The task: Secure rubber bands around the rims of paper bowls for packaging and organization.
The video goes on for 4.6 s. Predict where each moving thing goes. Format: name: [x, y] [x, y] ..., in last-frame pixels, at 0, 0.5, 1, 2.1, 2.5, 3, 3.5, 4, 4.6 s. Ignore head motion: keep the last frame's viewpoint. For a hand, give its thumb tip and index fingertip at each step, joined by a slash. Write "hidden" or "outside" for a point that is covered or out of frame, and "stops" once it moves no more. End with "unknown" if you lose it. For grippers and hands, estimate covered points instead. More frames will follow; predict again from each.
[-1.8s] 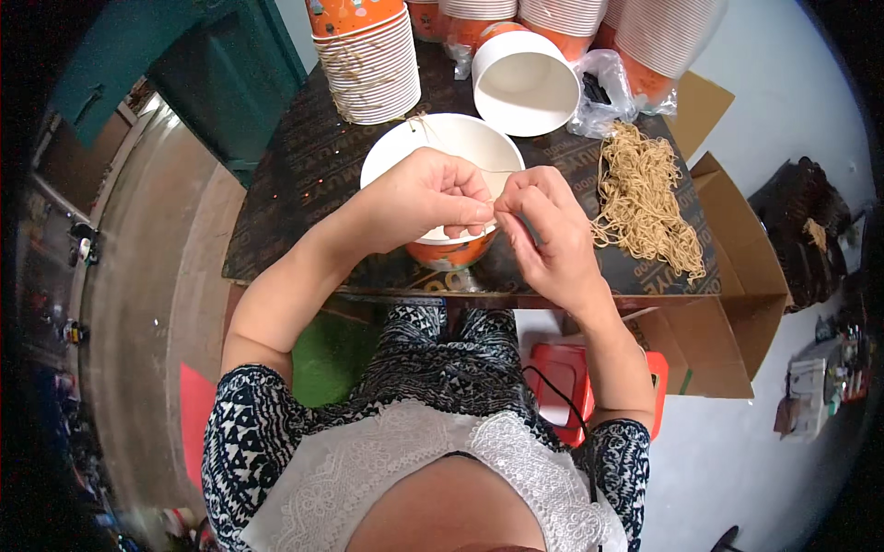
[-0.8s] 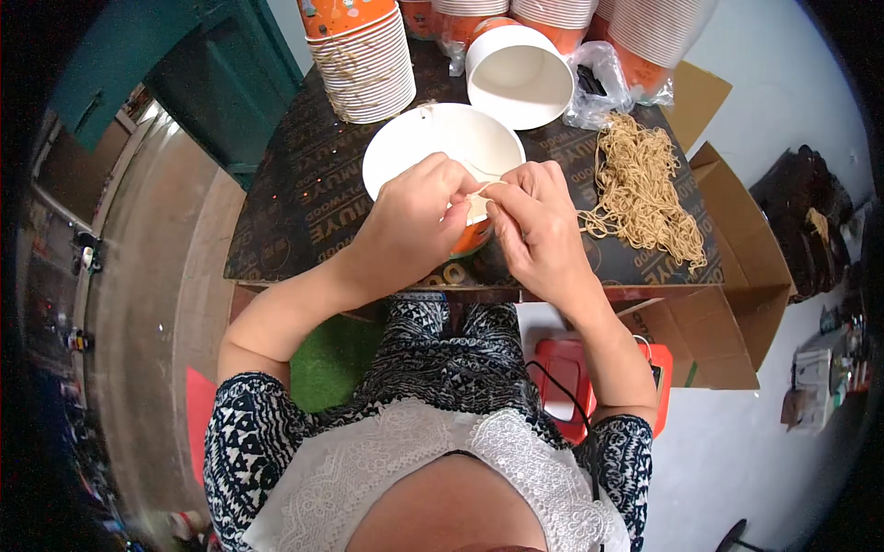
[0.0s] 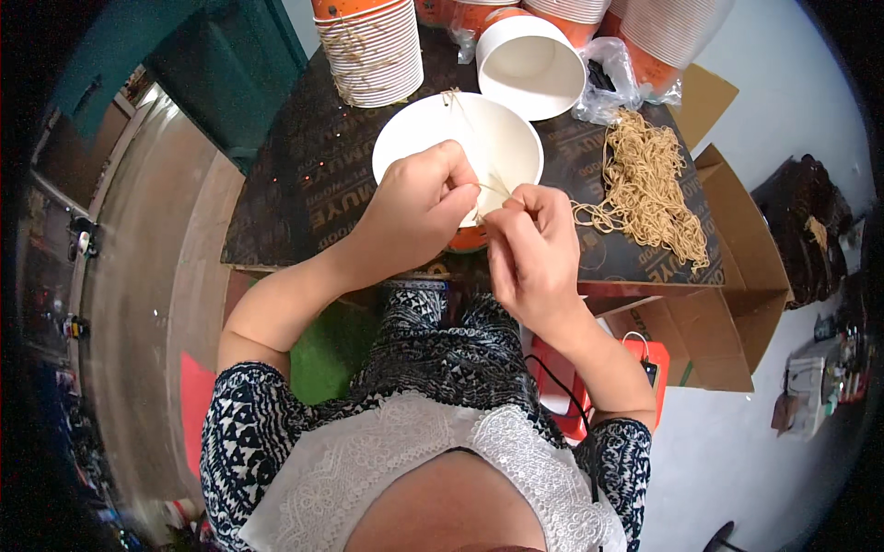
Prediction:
orange paper bowl with white interior: [459, 163] [452, 160] [453, 164] [448, 164] [448, 164] [449, 166] [456, 170] [461, 162] [233, 37]
tan string: [486, 185] [489, 175] [493, 177] [489, 185] [491, 185] [495, 183] [530, 185] [502, 200] hidden
left hand: [468, 187]/[458, 195] [465, 177]/[458, 180] [462, 207]/[467, 206] [463, 200]/[469, 194] [476, 214]/[473, 205] [468, 202]/[468, 203] [449, 223]/[450, 221] [380, 161]/[365, 176] outside
right hand: [491, 234]/[497, 224] [497, 240]/[497, 221] [499, 205]/[504, 203] [494, 214]/[493, 207] [492, 214]/[494, 208] [505, 218]/[507, 208] [537, 216]/[541, 217] [500, 250]/[495, 237] [576, 238]/[573, 228]

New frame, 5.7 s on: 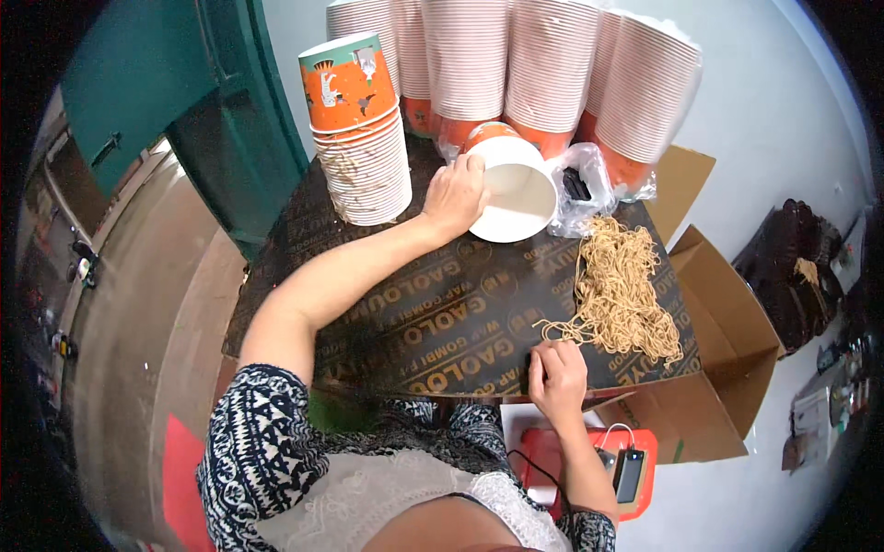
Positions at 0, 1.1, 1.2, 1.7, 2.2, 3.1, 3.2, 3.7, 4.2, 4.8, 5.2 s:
orange paper bowl with white interior: [508, 195] [501, 222] [502, 224] [454, 270] [417, 291] [412, 301] [412, 301] [412, 301] [407, 301] stops
tan string: hidden hidden hidden [553, 325] [551, 333] [546, 348] [544, 352] [542, 355] [547, 343] [538, 344] [535, 340]
left hand: [487, 187]/[479, 171] [459, 212]/[456, 178] [459, 213]/[467, 173] [390, 233]/[408, 220] [362, 242]/[369, 237] [504, 374]/[491, 375] [497, 374]/[490, 379] [461, 386]/[461, 380] [423, 346]/[423, 336] [423, 321]/[431, 309] [437, 331]/[448, 317]
right hand: [537, 356]/[539, 355] [539, 353]/[542, 352] [540, 351]/[542, 350] [571, 331]/[569, 326] [547, 309]/[547, 307] [503, 383]/[504, 376] [502, 386]/[504, 380] [500, 383]/[502, 383] [482, 344]/[484, 349] [469, 344]/[473, 346] [462, 339]/[467, 338]

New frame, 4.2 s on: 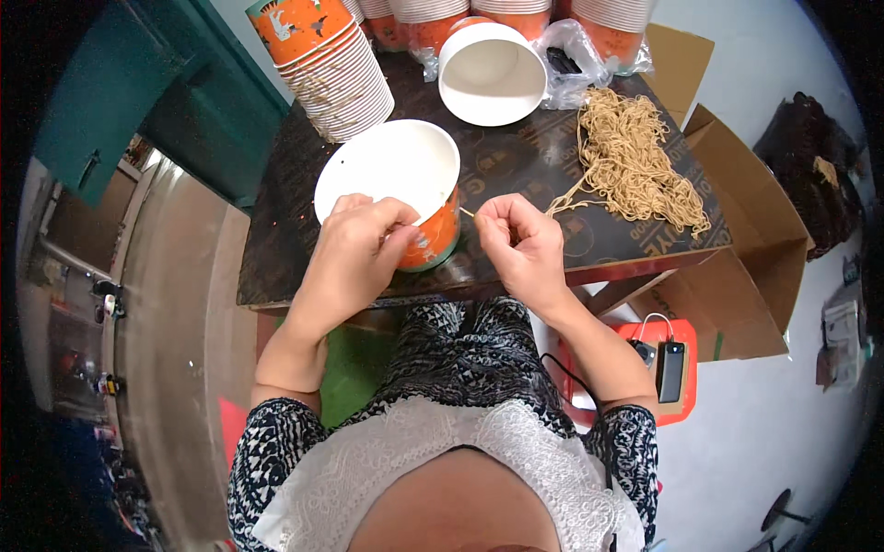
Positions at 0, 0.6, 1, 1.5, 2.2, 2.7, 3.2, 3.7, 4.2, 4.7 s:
orange paper bowl with white interior: [391, 192] [391, 195] [391, 194] [393, 199] [389, 197] [354, 198] [391, 191] [403, 196] stops
tan string: [552, 208] [542, 212] [538, 208] [531, 214] [479, 220] [490, 159] [477, 212] [478, 199] [484, 189] [482, 180]
left hand: [412, 231]/[410, 220] [408, 205]/[417, 193] [426, 213]/[438, 198] [414, 207]/[405, 218] [449, 219]/[450, 212] [367, 161]/[362, 166] [448, 194]/[444, 198] [458, 199]/[453, 202] stops
right hand: [479, 220]/[483, 226] [466, 224]/[471, 225] [458, 219]/[462, 218] [474, 236]/[476, 235] [487, 224]/[491, 224] [566, 174]/[566, 174] [496, 215]/[501, 180] [492, 205]/[489, 194] [505, 214]/[493, 202] [470, 219]/[477, 211]

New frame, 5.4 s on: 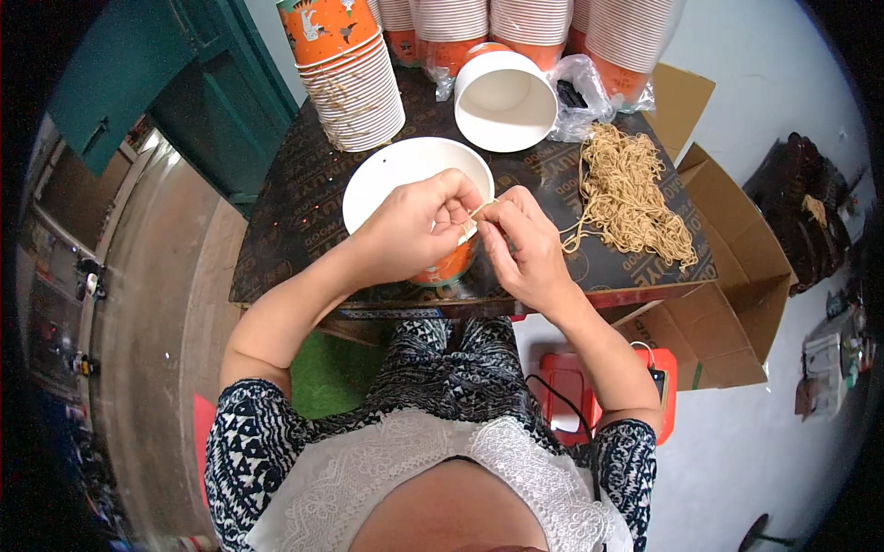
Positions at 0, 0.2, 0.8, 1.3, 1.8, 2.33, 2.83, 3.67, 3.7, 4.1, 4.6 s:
tan string: [483, 207] [480, 211] [472, 219] [475, 220] [484, 210] [478, 232] [476, 220] [481, 221] [481, 221] [480, 221] [484, 230]
left hand: [464, 229]/[465, 219] [457, 219]/[459, 210] [466, 228]/[461, 224] [467, 222]/[464, 216] [465, 212]/[461, 215] [452, 186]/[447, 194] [450, 212]/[442, 214] [473, 216]/[467, 210] [473, 216]/[469, 209] [459, 214]/[465, 207] [471, 225]/[468, 224]
right hand: [483, 225]/[483, 217] [484, 226]/[481, 218] [480, 232]/[475, 224] [478, 232]/[474, 219] [486, 240]/[489, 235] [494, 254]/[493, 253] [489, 234]/[492, 229] [485, 228]/[483, 228] [485, 229]/[483, 229] [488, 225]/[480, 228] [493, 230]/[488, 227]

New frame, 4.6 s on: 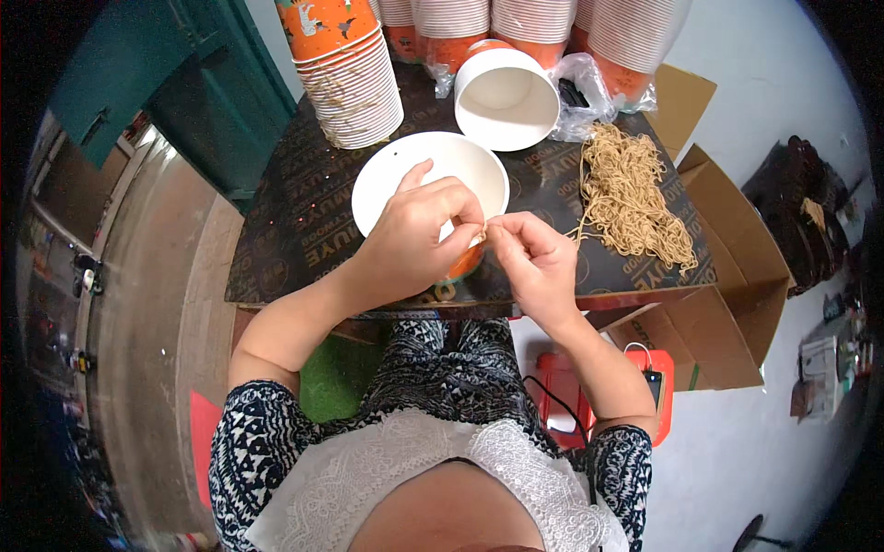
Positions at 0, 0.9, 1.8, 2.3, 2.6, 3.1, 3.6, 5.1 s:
orange paper bowl with white interior: [432, 201] [437, 202] [412, 201] stops
tan string: [483, 232] [520, 247] [496, 207] [497, 221] [482, 219] [487, 224] [487, 198] [473, 213]
left hand: [471, 227]/[468, 226] [395, 147]/[413, 125] [457, 250]/[470, 223] [479, 314]/[483, 318] [475, 312]/[470, 316] [450, 254]/[431, 254] [423, 252]/[425, 247] [448, 228]/[456, 218]
right hand: [492, 233]/[487, 229] [545, 265]/[544, 261] [557, 227]/[538, 246] [543, 236]/[527, 254] [522, 281]/[512, 251] [506, 269]/[509, 267] [536, 214]/[537, 212] [477, 248]/[483, 249]

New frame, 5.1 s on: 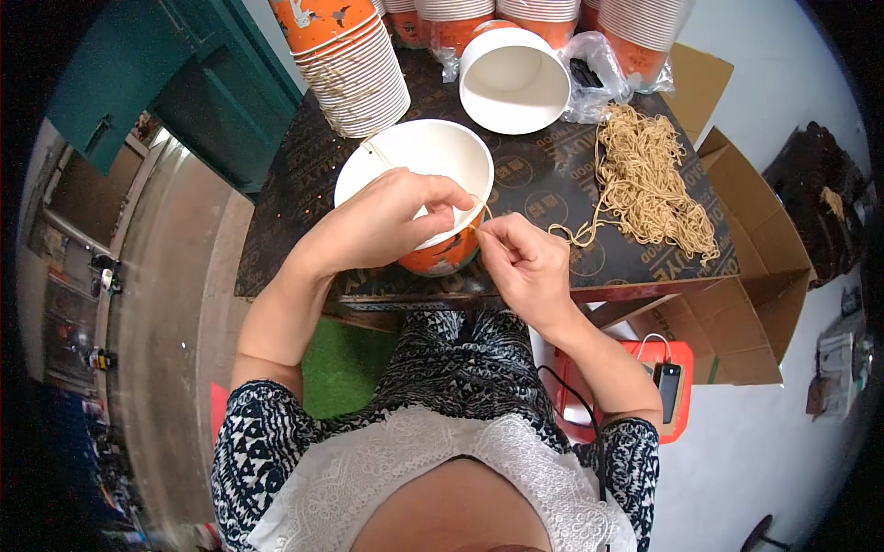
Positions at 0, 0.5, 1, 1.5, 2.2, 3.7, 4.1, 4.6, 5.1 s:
tan string: [478, 200] [481, 200] [478, 204] [478, 191] [487, 193] [480, 199] [460, 197] [473, 181] [470, 190]
left hand: [451, 217]/[460, 206] [462, 223]/[468, 222] [462, 224]/[457, 229] [451, 179]/[447, 204] [474, 211]/[463, 224] [463, 224]/[464, 222] [467, 228]/[469, 230] [466, 217]/[465, 218] [461, 224]/[455, 218]
right hand: [483, 237]/[489, 239] [477, 235]/[482, 237] [469, 238]/[475, 239] [473, 236]/[477, 229] [475, 236]/[477, 232] [514, 214]/[497, 203] [472, 182]/[457, 174] [485, 227]/[481, 209] [474, 238]/[480, 232]

